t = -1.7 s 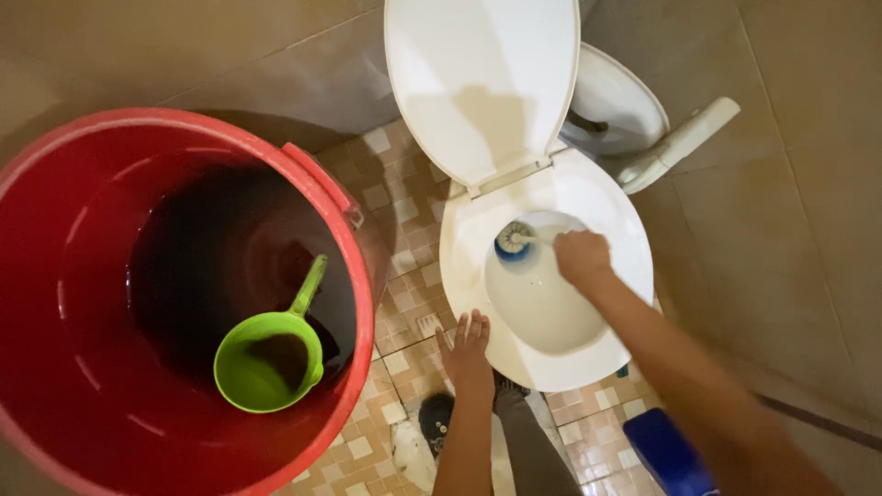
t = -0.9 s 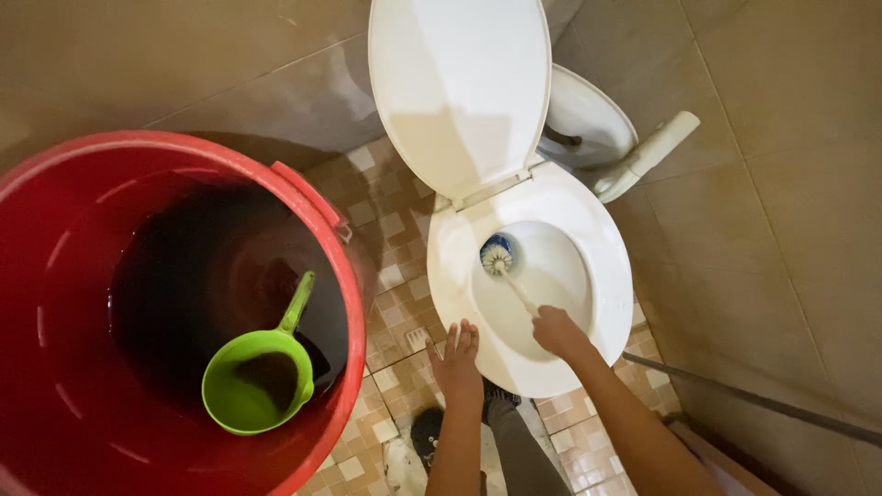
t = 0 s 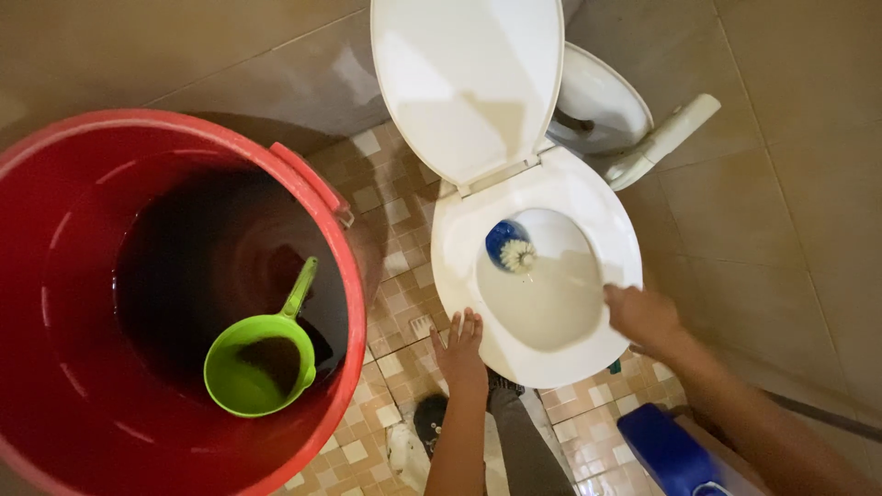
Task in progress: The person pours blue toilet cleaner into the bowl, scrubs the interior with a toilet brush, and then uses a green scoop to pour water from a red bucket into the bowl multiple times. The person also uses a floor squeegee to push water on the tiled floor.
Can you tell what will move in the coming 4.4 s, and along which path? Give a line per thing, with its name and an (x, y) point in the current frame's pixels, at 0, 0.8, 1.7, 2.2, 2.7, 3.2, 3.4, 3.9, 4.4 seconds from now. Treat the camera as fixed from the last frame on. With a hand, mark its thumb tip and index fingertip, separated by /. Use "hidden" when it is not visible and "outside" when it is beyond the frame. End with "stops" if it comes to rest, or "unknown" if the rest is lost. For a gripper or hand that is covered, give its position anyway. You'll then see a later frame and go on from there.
white toilet brush: (549, 270) (536, 249) (521, 257) (513, 269) (517, 270) (528, 254) (532, 259) (529, 257) (526, 278)
right hand: (616, 302)/(610, 303) (581, 277)/(582, 271) (549, 283)/(550, 285) (529, 309)/(532, 308) (541, 309)/(544, 308) (565, 276)/(564, 281) (580, 281)/(579, 281) (572, 282)/(572, 281) (550, 310)/(557, 316)

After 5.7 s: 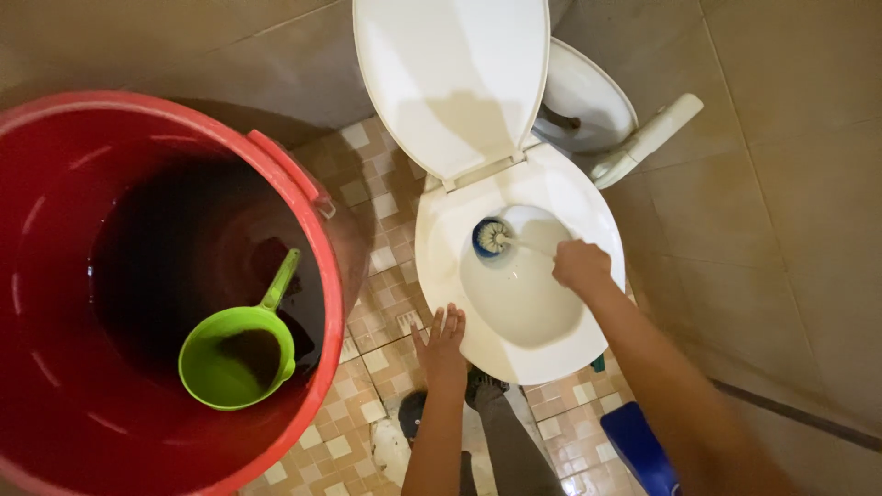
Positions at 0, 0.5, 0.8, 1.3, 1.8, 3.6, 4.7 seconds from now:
white toilet brush: (520, 244) (520, 242) (524, 257) (507, 265) (500, 246) (513, 242) (516, 332)
left hand: (448, 349)/(459, 309) (449, 343)/(460, 311) (447, 345)/(459, 311) (449, 345)/(460, 309) (457, 351)/(463, 309) (450, 342)/(461, 304) (455, 430)/(459, 411)
right hand: (559, 266)/(565, 266) (560, 263)/(563, 262) (566, 281)/(570, 280) (528, 298)/(537, 297) (517, 273)/(524, 274) (547, 256)/(534, 248) (521, 393)/(504, 388)

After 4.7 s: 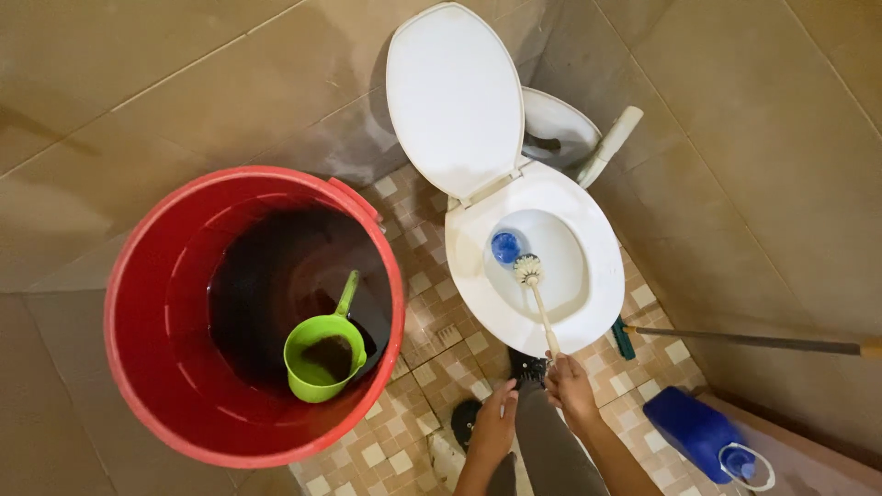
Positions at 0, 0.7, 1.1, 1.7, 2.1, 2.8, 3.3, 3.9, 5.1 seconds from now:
white toilet brush: (542, 310) (534, 328) (520, 333) (480, 364) (391, 438) (375, 436) (376, 440) (400, 409) (488, 318)
green plastic water scoop: (325, 353) (325, 353) (325, 353) (325, 353) (325, 353) (297, 321) (268, 293) (220, 318) (638, 271)
left hand: (514, 394)/(514, 383) (546, 356)/(548, 356) (515, 386)/(513, 376) (469, 444)/(468, 426) outside/(402, 491) (411, 489)/(407, 481) (402, 486)/(400, 479) (421, 458)/(417, 450) (488, 375)/(480, 365)
right hand: (559, 356)/(545, 358) (555, 376)/(554, 365) (591, 340)/(586, 344) (556, 310)/(547, 316) (350, 300)/(347, 297) (324, 288)/(294, 281) (319, 285)/(290, 278) (258, 311)/(284, 324) (615, 327)/(638, 317)

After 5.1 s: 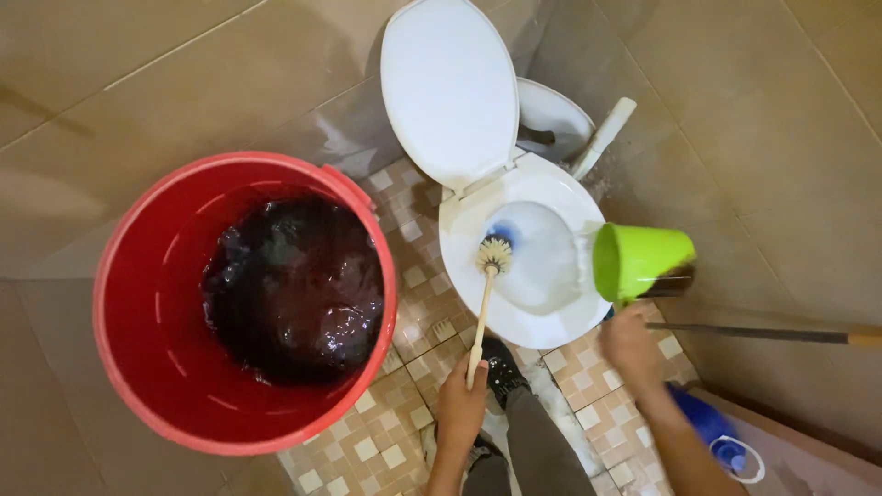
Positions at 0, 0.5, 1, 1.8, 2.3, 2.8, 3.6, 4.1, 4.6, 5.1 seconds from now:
white toilet brush: (484, 306) (487, 307) (478, 318) (424, 384) (424, 393) (415, 372) (496, 295) (475, 301) (483, 296) (477, 274)
green plastic water scoop: (638, 266) (589, 234) (627, 273) (266, 267) (227, 331) (245, 314) (623, 270) (578, 269) (644, 293) (650, 324)
left hand: (483, 362)/(476, 354) (488, 367)/(480, 359) (461, 392)/(459, 385) (375, 475)/(378, 463) (363, 466)/(365, 454) (364, 466)/(362, 449) (474, 357)/(469, 342) (473, 345)/(465, 344) (478, 343)/(467, 323) (477, 330)/(472, 308)
right hand: (614, 321)/(637, 311) (579, 312)/(590, 296) (624, 315)/(608, 324) (318, 290)/(309, 267) (281, 325)/(306, 329) (351, 339)/(345, 324) (628, 331)/(660, 324) (571, 360)/(579, 349) (590, 347)/(606, 342) (623, 371)/(621, 376)

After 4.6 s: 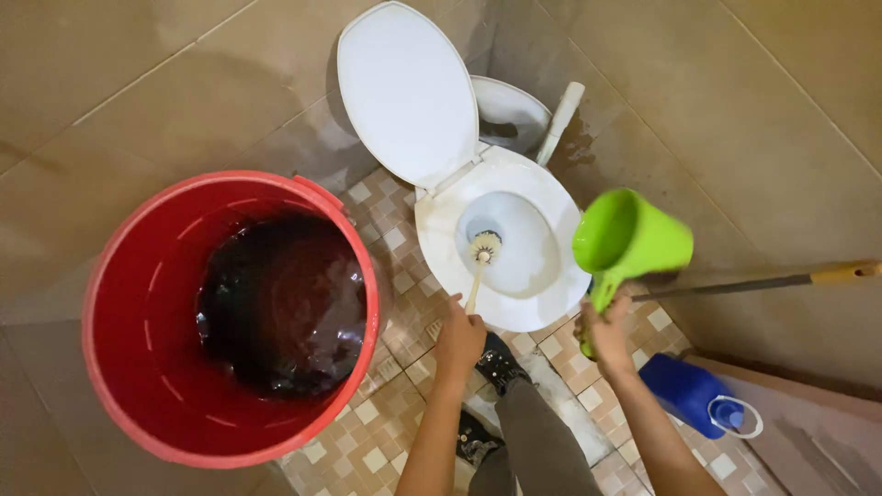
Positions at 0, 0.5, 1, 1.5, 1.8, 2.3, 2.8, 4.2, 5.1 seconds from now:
white toilet brush: (477, 278) (475, 253) (498, 167) (498, 64) (471, 49) stops
green plastic water scoop: (627, 241) (635, 270) (611, 238) (623, 195) (618, 191) (503, 176) (257, 290) (332, 308) (589, 241)
left hand: (473, 316)/(460, 300) (470, 303)/(463, 284) (508, 230)/(501, 210) (499, 45)/(501, 63) (516, 119)/(516, 119) (445, 268)/(439, 245) (283, 402)/(280, 399) (307, 392)/(307, 396) (417, 298)/(420, 262)
right hand: (584, 304)/(599, 297) (618, 320)/(616, 326) (615, 297)/(614, 300) (633, 249)/(633, 255) (634, 241)/(627, 250) (547, 252)/(534, 247) (313, 299)/(305, 273) (390, 323)/(387, 331) (559, 302)/(571, 293)

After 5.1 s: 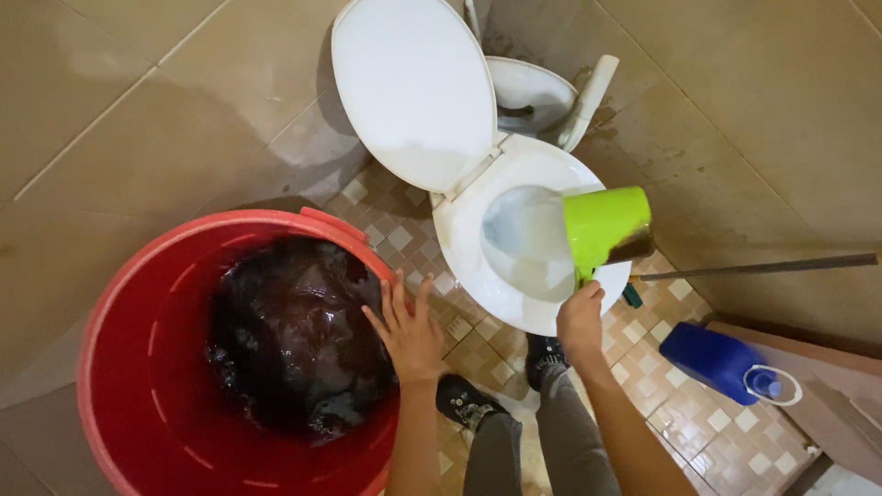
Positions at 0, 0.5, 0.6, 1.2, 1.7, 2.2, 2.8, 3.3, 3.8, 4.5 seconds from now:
green plastic water scoop: (605, 231) (586, 208) (570, 209) (216, 320) (258, 343) (184, 376) (382, 337) (613, 250) (572, 215) (488, 163)
left hand: (426, 313)/(427, 275) (428, 307)/(421, 283) (422, 314)/(412, 292) (273, 450)/(263, 433) (241, 459)/(235, 447) (256, 454)/(256, 445) (275, 438)/(280, 426) (436, 316)/(430, 295) (450, 330)/(447, 302) (318, 405)/(304, 388)
right hand: (576, 300)/(589, 289) (561, 282)/(577, 275) (570, 272)/(576, 276) (291, 336)/(283, 316) (297, 354)/(295, 331) (236, 370)/(250, 378) (464, 381)/(457, 366) (629, 299)/(644, 303) (569, 308)/(576, 284) (503, 246)/(502, 251)

